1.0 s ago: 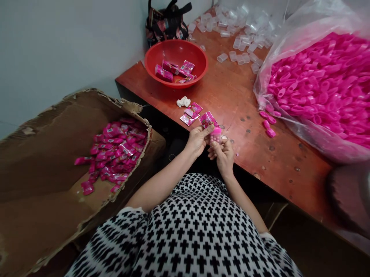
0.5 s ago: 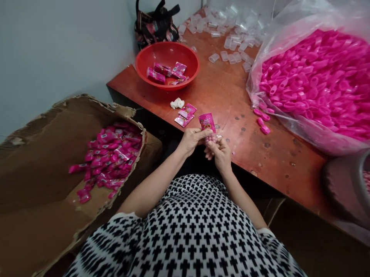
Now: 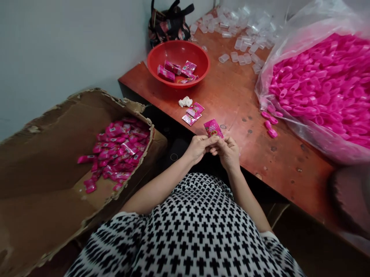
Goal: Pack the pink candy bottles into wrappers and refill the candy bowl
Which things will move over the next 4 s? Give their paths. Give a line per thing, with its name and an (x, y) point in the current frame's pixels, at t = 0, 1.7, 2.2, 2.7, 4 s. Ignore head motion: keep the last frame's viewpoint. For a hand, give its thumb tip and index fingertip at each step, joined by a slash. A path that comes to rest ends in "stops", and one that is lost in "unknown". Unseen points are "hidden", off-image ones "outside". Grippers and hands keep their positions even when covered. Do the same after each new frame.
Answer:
left hand: (219, 137)/(214, 143) (112, 182)/(112, 177) unknown
right hand: (217, 139)/(219, 141) (229, 149)/(231, 151) (226, 147)/(225, 148) (216, 150)/(219, 151) (247, 217)/(239, 214)

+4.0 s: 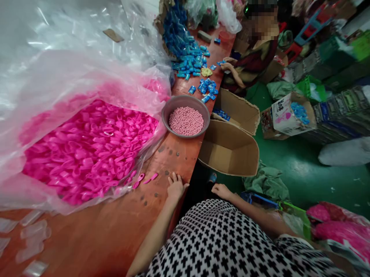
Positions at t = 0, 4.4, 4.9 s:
grey bowl of pink candies: (186, 117) (279, 46) (272, 54)
left hand: (187, 182)/(181, 176) (283, 43)/(284, 41) (278, 52)/(278, 51)

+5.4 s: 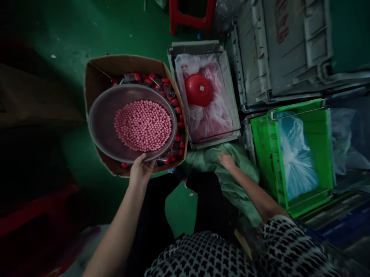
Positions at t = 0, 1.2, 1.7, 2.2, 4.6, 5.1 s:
red plastic scoop bowl: (199, 89) (216, 77) (215, 82) (214, 86) (214, 108) (227, 105)
translucent plastic candy bag: (203, 104) (203, 104) (205, 104) (202, 110) (200, 108) (199, 113)
right hand: (220, 157)/(219, 155) (213, 86)/(218, 75) unknown

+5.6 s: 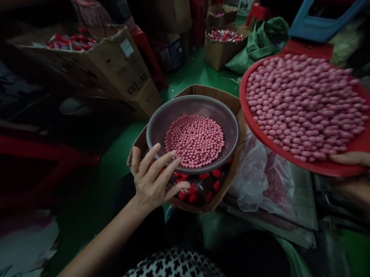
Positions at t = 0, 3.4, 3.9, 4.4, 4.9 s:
red plastic scoop bowl: hidden hidden (291, 173) (332, 149) (243, 105)

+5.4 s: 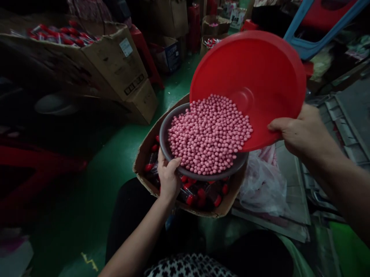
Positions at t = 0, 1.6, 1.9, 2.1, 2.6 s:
grey bowl of pink candies: (202, 142) (187, 139) stops
red plastic scoop bowl: (249, 91) (273, 158) (304, 143) (297, 125) (255, 170)
left hand: (180, 158)/(169, 139) (241, 220)/(244, 216) (242, 232)/(247, 230) (244, 230)/(247, 228) (239, 224)/(244, 223)
right hand: (272, 123)/(268, 111) (285, 173)/(287, 168) (308, 167)/(314, 158) (303, 146)/(312, 134) (263, 185)/(256, 172)

